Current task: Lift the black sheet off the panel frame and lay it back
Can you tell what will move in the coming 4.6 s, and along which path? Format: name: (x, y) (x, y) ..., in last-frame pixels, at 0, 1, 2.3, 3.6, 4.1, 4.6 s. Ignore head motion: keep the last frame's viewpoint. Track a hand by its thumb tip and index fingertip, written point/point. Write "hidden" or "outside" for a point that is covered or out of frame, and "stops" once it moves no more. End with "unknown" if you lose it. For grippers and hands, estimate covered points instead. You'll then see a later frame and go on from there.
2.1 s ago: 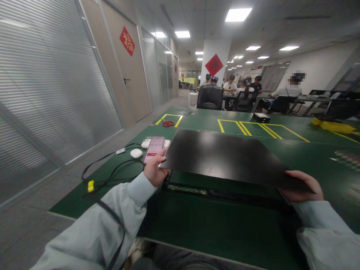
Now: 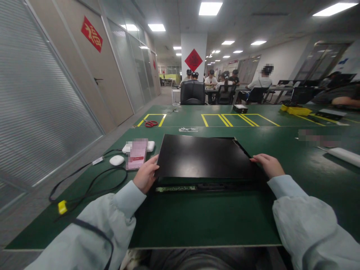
left hand: (161, 167)/(166, 152) (169, 168)/(166, 154) (167, 169)/(163, 157) (167, 169)/(163, 158) (166, 173)/(163, 162) unknown

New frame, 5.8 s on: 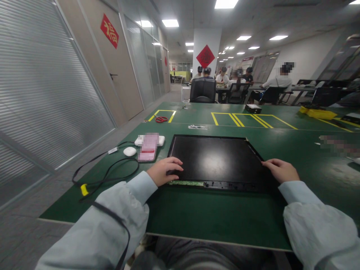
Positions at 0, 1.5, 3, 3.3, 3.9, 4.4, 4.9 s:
glossy black sheet: (214, 158) (213, 156) (210, 156) (210, 155) (209, 155) (214, 150) (212, 146)
left hand: (177, 177)/(182, 172) (170, 159)/(168, 151) (175, 158)/(174, 149) (171, 156)/(175, 149) unknown
right hand: (262, 163)/(265, 166) (263, 162)/(265, 166) (263, 162)/(264, 166) (263, 162)/(264, 166) (263, 162)/(264, 166) (265, 159)/(264, 159) (267, 159)/(266, 157)

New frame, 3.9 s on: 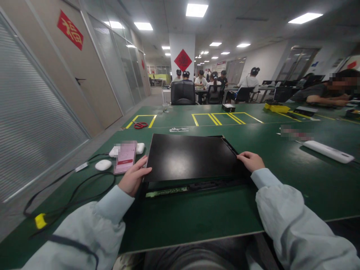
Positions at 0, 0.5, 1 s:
glossy black sheet: (191, 156) (194, 152) (190, 147)
right hand: (238, 156)/(239, 160) (239, 153)/(239, 153) (240, 153)/(239, 151)

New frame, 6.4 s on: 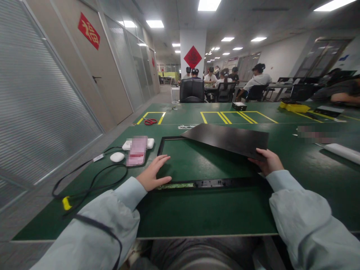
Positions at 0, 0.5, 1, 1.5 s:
glossy black sheet: (229, 140) (228, 137) (209, 150) (197, 143)
left hand: (169, 178)/(171, 158) (159, 157)/(154, 146) (158, 162)/(160, 153) (152, 156)/(150, 145)
right hand: (254, 150)/(257, 147) (264, 151)/(267, 144) (262, 152)/(261, 150) (258, 153)/(251, 144)

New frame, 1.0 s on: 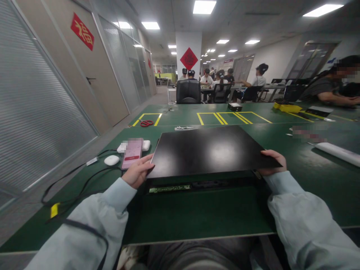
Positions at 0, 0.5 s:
glossy black sheet: (207, 151) (195, 144)
left hand: (155, 164)/(157, 155) (149, 158)/(146, 147)
right hand: (259, 152)/(258, 150) (255, 153)/(248, 144)

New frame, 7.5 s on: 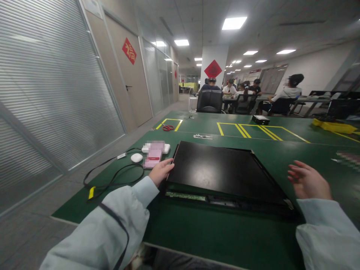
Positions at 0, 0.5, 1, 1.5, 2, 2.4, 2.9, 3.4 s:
glossy black sheet: (220, 170) (215, 168) (213, 168) (214, 170) (216, 172) stops
left hand: (176, 166)/(176, 160) (177, 169)/(176, 161) (178, 167)/(177, 161) (177, 173)/(175, 166) (177, 176)/(175, 168) (174, 174)/(174, 162) (171, 174)/(175, 164) (171, 174)/(176, 165)

